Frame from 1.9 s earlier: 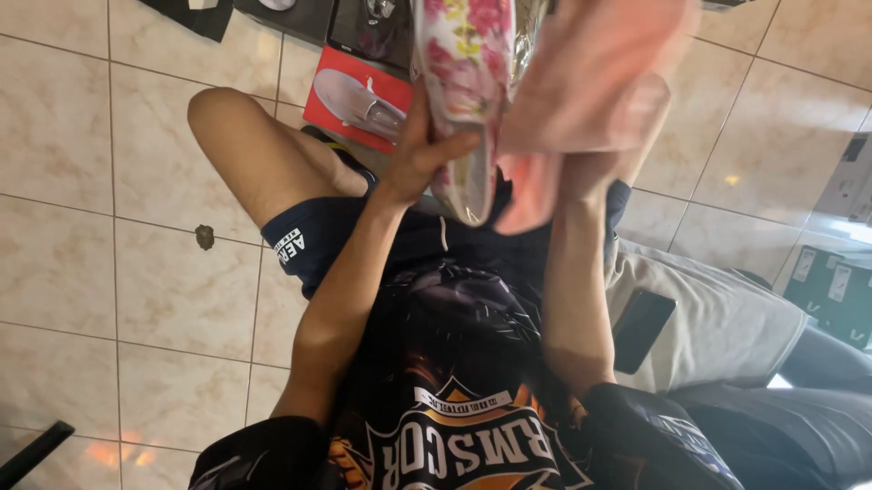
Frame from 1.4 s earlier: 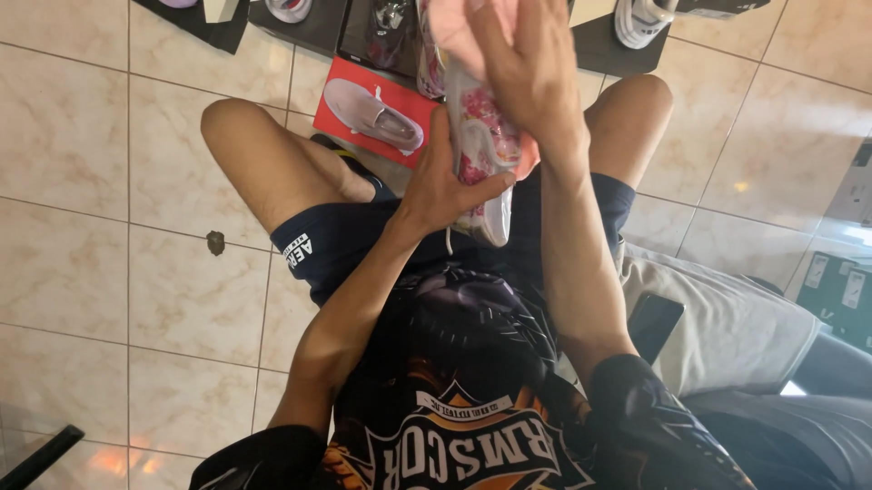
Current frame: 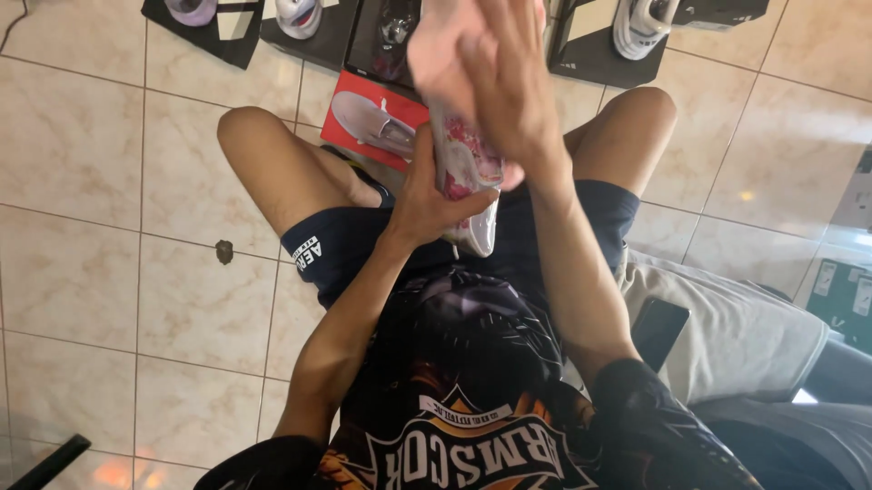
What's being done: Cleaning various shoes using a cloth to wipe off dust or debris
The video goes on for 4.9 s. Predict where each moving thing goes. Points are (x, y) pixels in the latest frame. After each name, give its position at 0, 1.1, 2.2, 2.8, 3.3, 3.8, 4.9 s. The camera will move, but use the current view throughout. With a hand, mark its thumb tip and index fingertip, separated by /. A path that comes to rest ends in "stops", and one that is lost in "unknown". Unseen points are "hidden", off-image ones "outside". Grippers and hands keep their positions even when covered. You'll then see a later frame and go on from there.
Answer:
floral slip-on shoe: (466, 150) (450, 85) (426, 63) (431, 216) (397, 99) (442, 162) (467, 77)
pink cleaning cloth: (450, 61) (492, 172) (425, 173) (418, 101) (410, 202) (467, 85) (510, 207)
left hand: (486, 195)/(449, 133) (445, 155)/(404, 62) (375, 135)/(417, 130) (381, 134)/(415, 124) (392, 130)/(425, 96) (413, 180)/(451, 122) (506, 157)/(428, 79)
right hand: (457, 60)/outside (467, 205)/(501, 137) (397, 220)/(416, 147) (434, 129)/(444, 53) (401, 249)/(416, 184) (483, 40)/outside (503, 179)/(501, 160)

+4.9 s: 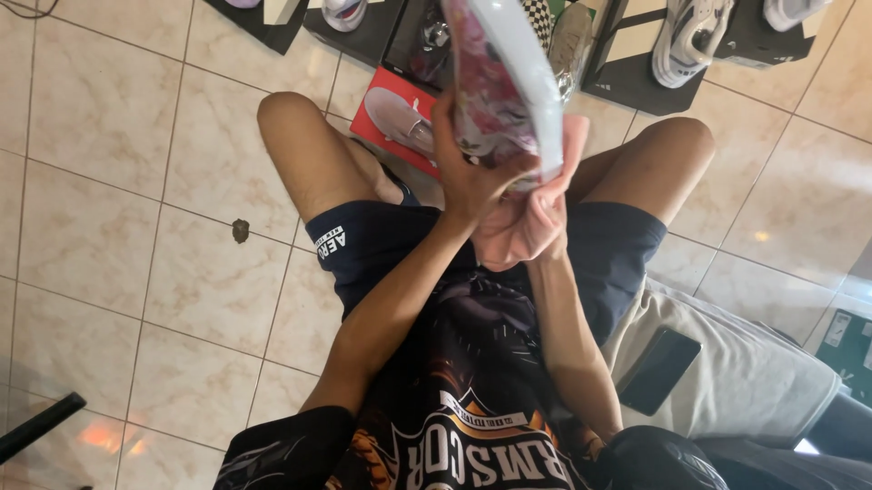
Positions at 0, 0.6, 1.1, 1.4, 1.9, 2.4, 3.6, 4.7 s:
floral slip-on shoe: (504, 82) (461, 98) (418, 66) (411, 68) (428, 75) (483, 108) (452, 94) (456, 116)
pink cleaning cloth: (529, 218) (547, 215) (583, 181) (600, 193) (588, 160) (590, 172) (539, 138) (532, 157)
left hand: (534, 161)/(467, 81) (444, 107)/(433, 72) (355, 85)/(398, 38) (339, 84)/(382, 37) (374, 83)/(413, 47) (437, 163)/(412, 45) (397, 92)/(374, 72) (392, 87)/(400, 96)
right hand: (524, 190)/(524, 171) (548, 165)/(549, 110) (541, 133)/(534, 126) (528, 141)/(534, 119) (515, 153)/(537, 112) (594, 139)/(588, 117) (542, 108)/(544, 92) (552, 103)/(536, 91)

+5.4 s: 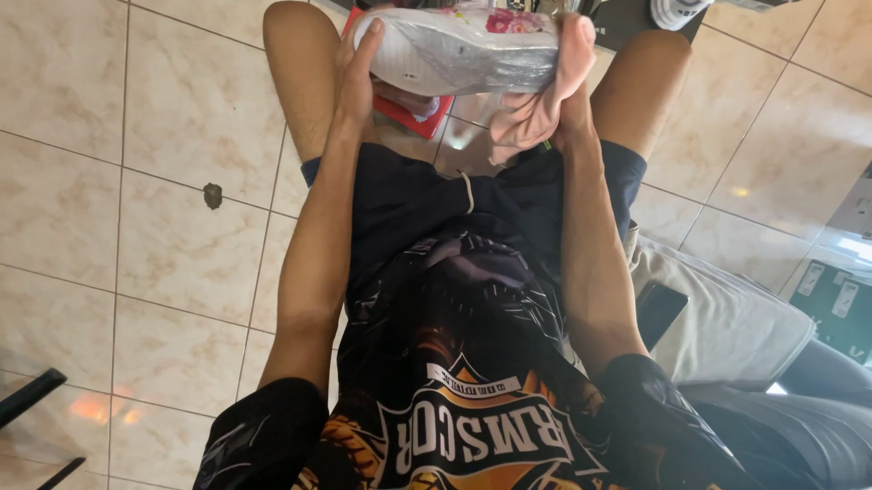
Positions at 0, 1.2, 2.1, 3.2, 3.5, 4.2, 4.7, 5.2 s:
floral slip-on shoe: (461, 52) (436, 38) (494, 21) (471, 27) (463, 28) (463, 35) (414, 39) (457, 30)
pink cleaning cloth: (548, 98) (498, 37) (431, 71) (446, 85) (475, 88) (551, 33) (474, 44) (582, 50)
right hand: (565, 55)/(558, 32) (491, 70)/(496, 35) (440, 117)/(420, 56) (454, 114)/(464, 97) (480, 101)/(486, 84) (529, 47)/(547, 4) (463, 73)/(458, 34) (660, 28)/(619, 10)

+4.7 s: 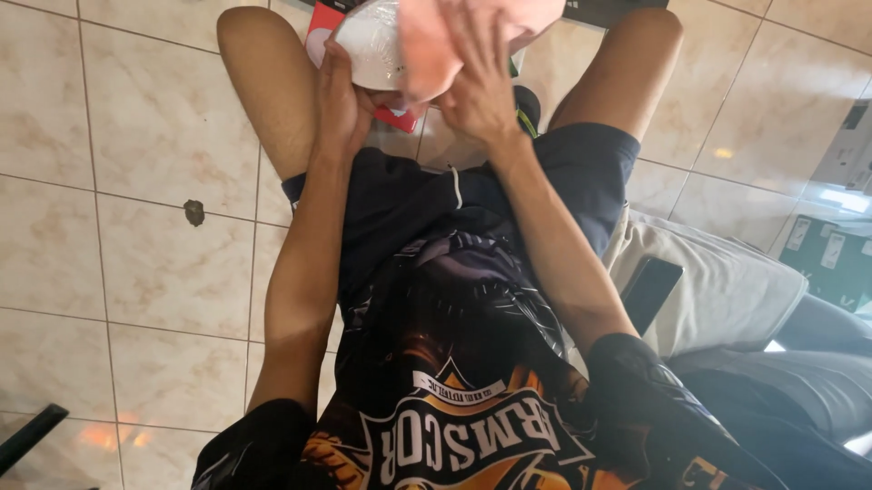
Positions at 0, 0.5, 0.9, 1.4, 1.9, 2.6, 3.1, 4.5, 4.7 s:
floral slip-on shoe: (381, 41) (424, 28) (425, 31) (482, 37) (464, 69) (364, 49) (409, 58) hidden outside
pink cleaning cloth: (443, 41) (552, 40) (578, 49) (423, 65) (534, 78) (451, 90) (434, 106) (550, 74) (549, 81)
left hand: (327, 44)/(364, 26) (334, 43)/(351, 14) (337, 45)/(349, 17) (407, 104)/(400, 72) (408, 109)/(403, 59) (317, 42)/(373, 17) (366, 50)/(399, 39) unknown
right hand: (435, 71)/(426, 32) (627, 12)/outside (550, 55)/(537, 36) (408, 78)/(396, 42) (550, 39)/(540, 29) (447, 123)/(453, 109) (413, 126)/(435, 78) (563, 92)/(553, 92) (566, 96)/(556, 94)

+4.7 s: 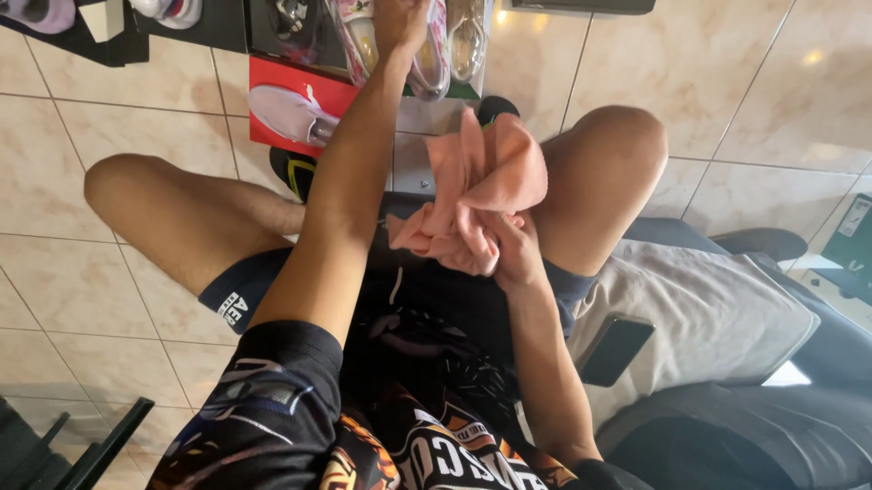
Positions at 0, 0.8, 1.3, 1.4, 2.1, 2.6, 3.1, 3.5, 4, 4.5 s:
floral slip-on shoe: (431, 52) (370, 188) (256, 442) outside stops
pink cleaning cloth: (474, 191) (281, 220) (220, 241) (220, 236) (318, 223) (245, 201) (286, 184) (293, 150) (277, 164) (272, 162)
left hand: outside (231, 231)/(223, 230) (94, 292)/(31, 256) (73, 293)/outside (258, 189)/(249, 169) (109, 170)/(83, 162) (183, 177)/(130, 156) (183, 174)/(143, 158) (92, 164)/(76, 149) (113, 164)/(83, 162)
right hand: (493, 209)/(485, 202) (452, 167)/(435, 140) (313, 225)/(308, 125) (321, 202)/(319, 148) (321, 180)/(325, 163) (323, 215)/(354, 166) (409, 145)/(408, 115) (443, 95)/(432, 79) (442, 77)/(431, 63) (427, 84)/(427, 68)

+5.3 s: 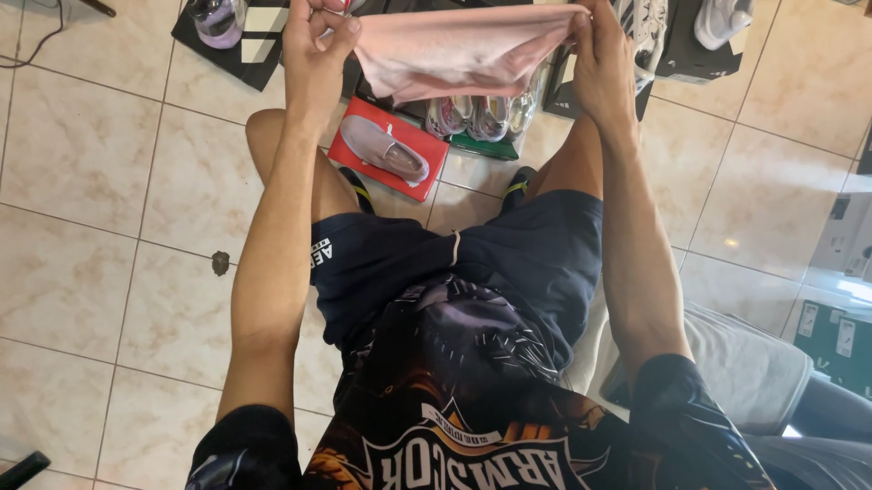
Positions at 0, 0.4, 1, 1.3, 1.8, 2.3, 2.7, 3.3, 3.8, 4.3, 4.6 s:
pink cleaning cloth: (461, 52) (460, 62) (458, 68) (458, 62) (455, 57) (462, 63) (470, 62) (469, 82) (483, 98) (485, 115) (481, 126)
left hand: (359, 28)/(343, 1) (344, 34)/(320, 25) (349, 42)/(331, 24) (335, 39)/(327, 22) (352, 56)/(331, 38) (348, 40)/(334, 24) (333, 23)/(322, 32) (407, 38)/(417, 48) (461, 99)/(469, 60) (493, 157)/(490, 64) (467, 108)/(457, 120)
right hand: (580, 14)/(569, 10) (574, 21)/(566, 12) (575, 17)/outside (559, 40)/(552, 14) (555, 45)/(567, 17) (587, 30)/(591, 15) (612, 27)/(618, 11) (554, 56)/(554, 49) (497, 121)/(504, 51) (483, 138)/(494, 87) (484, 140)/(495, 92)

